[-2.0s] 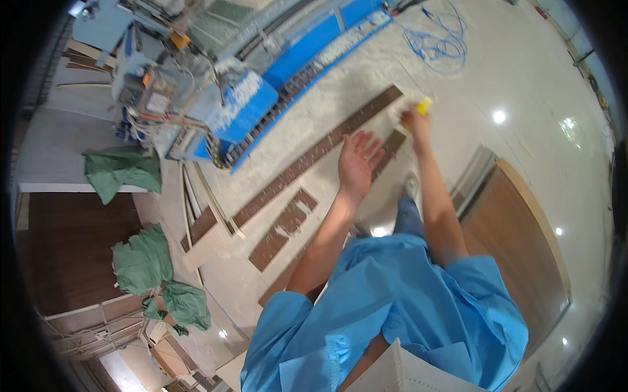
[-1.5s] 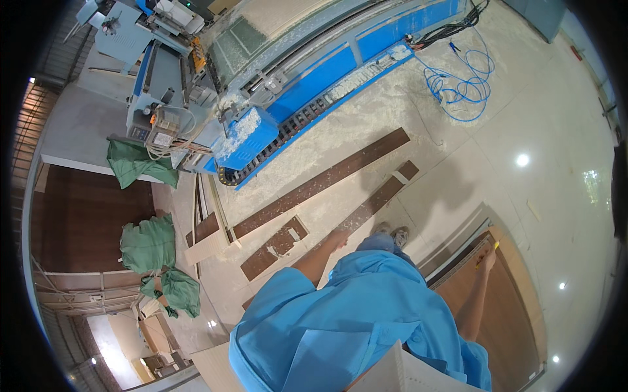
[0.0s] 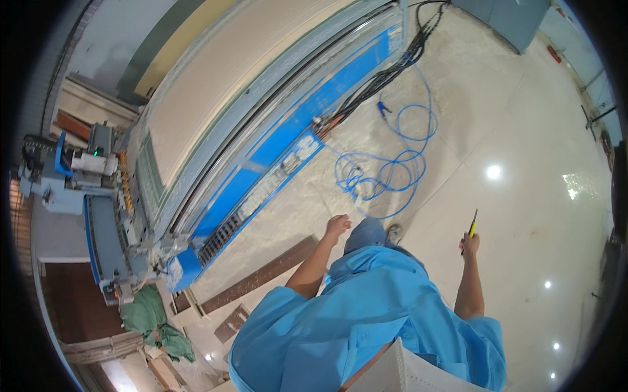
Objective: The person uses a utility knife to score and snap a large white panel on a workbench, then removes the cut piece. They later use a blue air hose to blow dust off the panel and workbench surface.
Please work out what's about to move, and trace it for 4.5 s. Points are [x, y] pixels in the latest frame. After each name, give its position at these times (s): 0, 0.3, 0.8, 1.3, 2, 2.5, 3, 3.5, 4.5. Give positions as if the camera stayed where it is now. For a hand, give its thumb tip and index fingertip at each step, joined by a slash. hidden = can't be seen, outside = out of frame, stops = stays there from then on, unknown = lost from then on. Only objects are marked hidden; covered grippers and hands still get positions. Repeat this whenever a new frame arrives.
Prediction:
yellow utility knife: [473, 227] [484, 174] [407, 151] [400, 181] [396, 183] [365, 171] [400, 126] [451, 62] [454, 106]
blue air blow gun with hose: [383, 109] [383, 109] [383, 109] [383, 109] [369, 136] [366, 158] [409, 87] [461, 19] outside
left hand: [347, 217]/[348, 219] [354, 202]/[354, 205] [409, 143]/[414, 150] [403, 174]/[403, 176] [399, 176]/[400, 180] [372, 170]/[372, 177] [410, 125]/[403, 126] [460, 63]/[456, 66] [460, 103]/[455, 110]
right hand: [465, 233]/[466, 236] [479, 178]/[479, 182] [411, 157]/[412, 151] [403, 150]/[407, 147] [402, 158]/[402, 160] [429, 172]/[429, 170] [431, 119]/[430, 117] [451, 36]/[444, 45] outside

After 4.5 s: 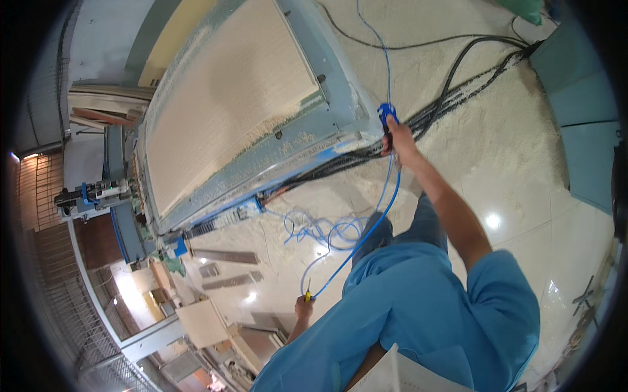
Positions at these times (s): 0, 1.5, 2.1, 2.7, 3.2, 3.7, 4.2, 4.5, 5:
yellow utility knife: [308, 296] [404, 286] [441, 290] [347, 317] [302, 314] [281, 307] [261, 308] [247, 291] [251, 277]
blue air blow gun with hose: [388, 120] [358, 54] [303, 120] [282, 133] [230, 164] [211, 184] [220, 171] [210, 178] [266, 185]
left hand: [316, 297]/[310, 297] [407, 275]/[410, 281] [433, 279]/[437, 279] [346, 308]/[349, 311] [302, 306]/[306, 308] [282, 301]/[284, 302] [263, 302]/[265, 305] [248, 286]/[252, 290] [254, 276]/[251, 276]
right hand: [389, 116]/[385, 130] [372, 77]/[383, 88] [316, 114]/[328, 125] [292, 118]/[304, 129] [251, 148]/[261, 158] [228, 167]/[235, 177] [229, 158]/[231, 169] [218, 166]/[226, 173] [283, 168]/[295, 180]

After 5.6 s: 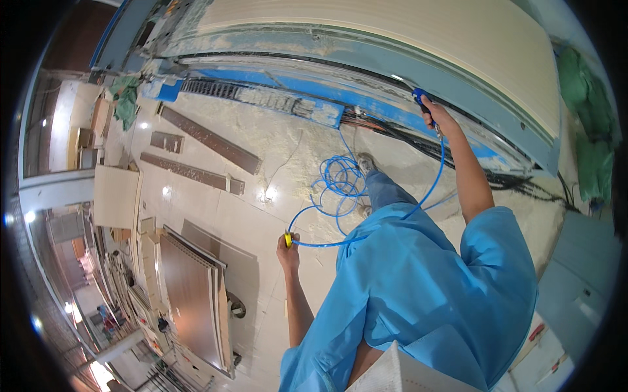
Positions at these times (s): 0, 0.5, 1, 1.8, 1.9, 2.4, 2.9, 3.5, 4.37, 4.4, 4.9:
yellow utility knife: [289, 239] [262, 231] [246, 220] [191, 179] [190, 178] [187, 154] [183, 130] [189, 112] [190, 101] [190, 98] [186, 87]
blue air blow gun with hose: [421, 99] [370, 54] [312, 50] [246, 43] [237, 44] [315, 36] [254, 18] outside [210, 21] [212, 18] outside
left hand: [297, 236]/[295, 237] [271, 224]/[273, 228] [251, 213]/[254, 216] [197, 173]/[199, 177] [196, 171]/[198, 175] [193, 152]/[192, 155] [188, 130]/[187, 130] [192, 111]/[192, 114] [189, 101]/[193, 99] [188, 100]/[192, 98] [185, 85]/[189, 87]
right hand: [424, 95]/[425, 112] [372, 50]/[371, 65] [312, 48]/[317, 61] [243, 41]/[244, 53] [236, 40]/[238, 51] [317, 31]/[305, 38] [254, 15]/[254, 25] outside [210, 26]/[213, 18] [211, 23]/[216, 14] outside

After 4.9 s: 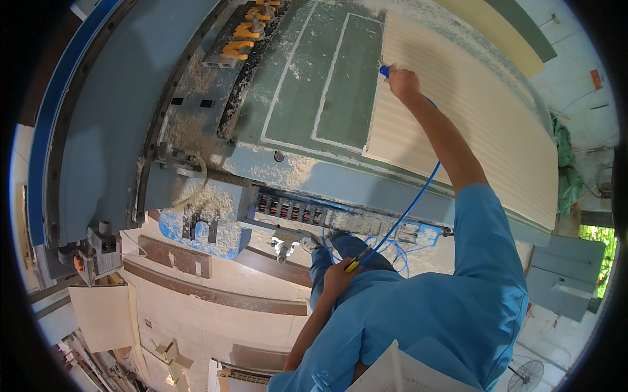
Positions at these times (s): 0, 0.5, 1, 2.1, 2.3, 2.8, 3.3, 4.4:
yellow utility knife: [352, 266] [351, 261] [348, 261] [346, 252] [351, 252] [346, 226] [339, 124] [337, 119]
blue air blow gun with hose: [386, 72] [364, 127] [381, 167] [395, 109] [399, 129] [406, 104] [397, 32] [414, 18]
left hand: [362, 268]/[355, 263] [358, 265]/[351, 258] [353, 266]/[348, 256] [353, 257]/[347, 251] [355, 258]/[351, 250] [356, 229]/[353, 230] [348, 118]/[341, 125] [345, 112]/[331, 115]
right hand: [386, 79]/[394, 74] [369, 133]/[367, 123] [387, 166]/[394, 176] [398, 107]/[405, 115] [404, 128]/[414, 136] [406, 110]/[412, 112] [395, 35]/[400, 40] [415, 12]/[413, 22]

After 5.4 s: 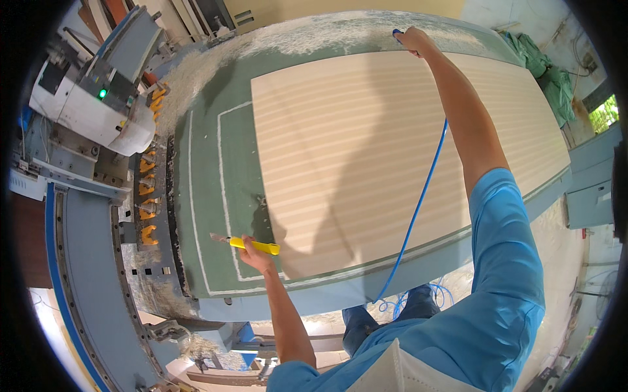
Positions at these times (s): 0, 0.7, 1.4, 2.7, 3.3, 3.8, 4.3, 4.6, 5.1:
yellow utility knife: [247, 245] [393, 157] [390, 163] [384, 161] [461, 136] [458, 137] [456, 134] [453, 135] [461, 135]
blue air blow gun with hose: [398, 35] [386, 58] [441, 54] [490, 66] [500, 63] [506, 61] [524, 111] [554, 126] [483, 69]
left hand: [249, 234]/[255, 234] [398, 151]/[388, 153] [393, 154]/[380, 155] [389, 151]/[378, 151] [464, 131]/[453, 129] [462, 131]/[452, 133] [460, 128]/[449, 130] [457, 128]/[449, 131] [465, 129]/[456, 132]
right hand: [396, 35]/[409, 48] [385, 51]/[387, 62] [440, 55]/[442, 61] [488, 65]/[490, 71] [476, 59]/[475, 60] [508, 68]/[507, 68] [528, 115]/[528, 114] [552, 123]/[551, 128] [486, 65]/[484, 72]

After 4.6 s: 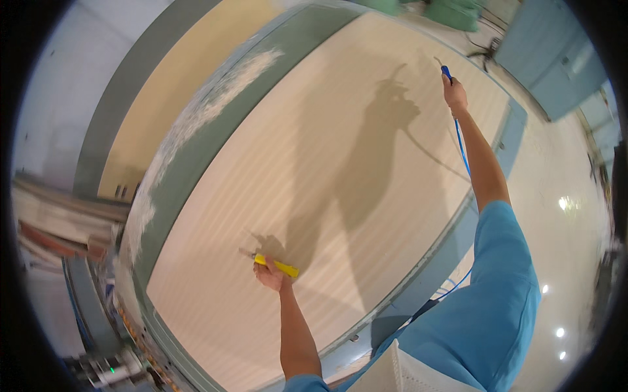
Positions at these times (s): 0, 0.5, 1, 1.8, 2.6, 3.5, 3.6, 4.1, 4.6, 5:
yellow utility knife: [269, 263] [273, 262] [275, 261] [272, 259] [292, 350] [278, 356] [278, 356] [318, 364] [329, 362] [323, 368]
blue air blow gun with hose: [446, 73] [283, 102] [304, 81] [197, 202] [450, 248] [409, 237] [408, 238] [440, 227] [445, 215] [439, 228]
large off-white striped panel: [329, 196] [329, 196] [329, 196] [329, 196] [329, 196] [329, 196] [309, 270] [302, 310] [309, 285] [329, 269]
left hand: [266, 256]/[266, 256] [271, 255]/[270, 256] [273, 255]/[273, 256] [269, 255]/[268, 257] [287, 343]/[287, 340] [271, 349]/[274, 347] [270, 350]/[272, 348] [311, 359]/[312, 360] [323, 361]/[328, 353] [310, 366]/[316, 360]
right hand: [440, 74]/[444, 80] [283, 93]/[285, 106] [300, 79]/[294, 91] [194, 193]/[201, 204] [447, 251]/[435, 251] [401, 241]/[399, 240] [400, 242]/[398, 241] [441, 223]/[434, 229] [433, 229]/[434, 221] [431, 233]/[435, 237]

